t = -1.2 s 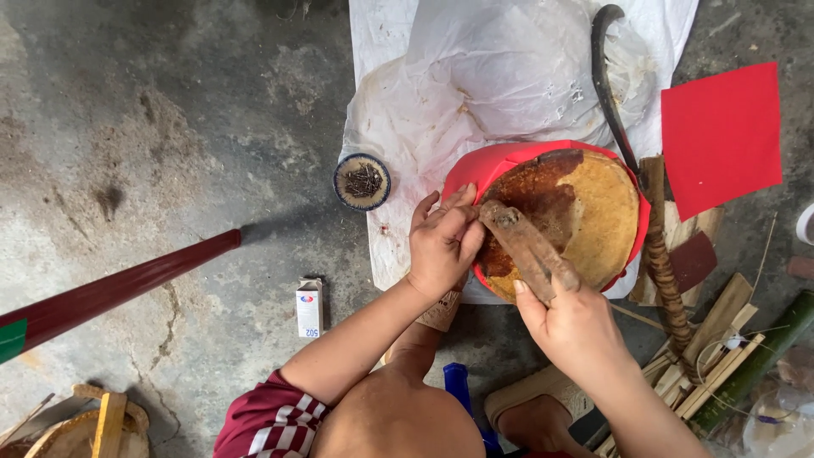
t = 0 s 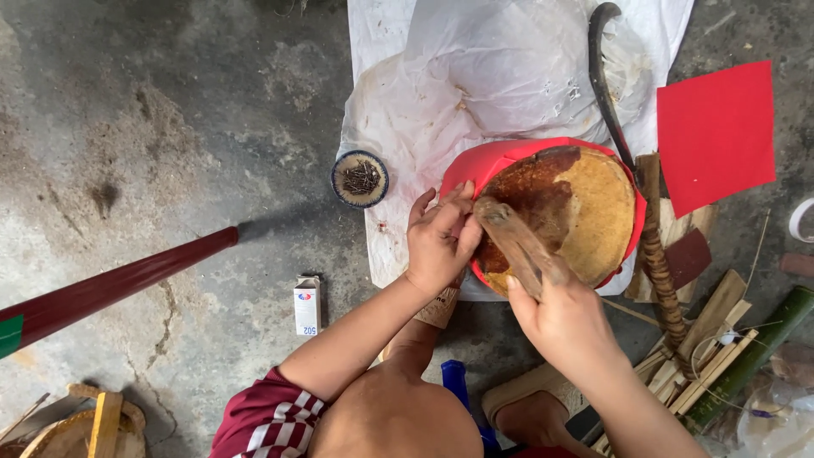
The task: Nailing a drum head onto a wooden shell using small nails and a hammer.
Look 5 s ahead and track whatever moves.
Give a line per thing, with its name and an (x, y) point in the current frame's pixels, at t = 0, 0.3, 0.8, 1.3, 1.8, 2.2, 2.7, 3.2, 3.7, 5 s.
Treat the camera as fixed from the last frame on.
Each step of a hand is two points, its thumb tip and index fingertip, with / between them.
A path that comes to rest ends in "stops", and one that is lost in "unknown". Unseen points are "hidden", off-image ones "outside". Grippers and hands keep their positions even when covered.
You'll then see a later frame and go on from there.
rusty claw hammer: (519, 247) (527, 243) (523, 247) (519, 248) (526, 247) (523, 252) (530, 241) (545, 250) (589, 263) (546, 264)
right hand: (519, 289)/(521, 253) (516, 282)/(540, 238) (517, 288)/(531, 254) (512, 286)/(529, 252) (513, 287)/(527, 246) (507, 285)/(523, 261) (514, 283)/(527, 251) (526, 285)/(539, 238) (559, 302)/(575, 271) (531, 301)/(546, 264)

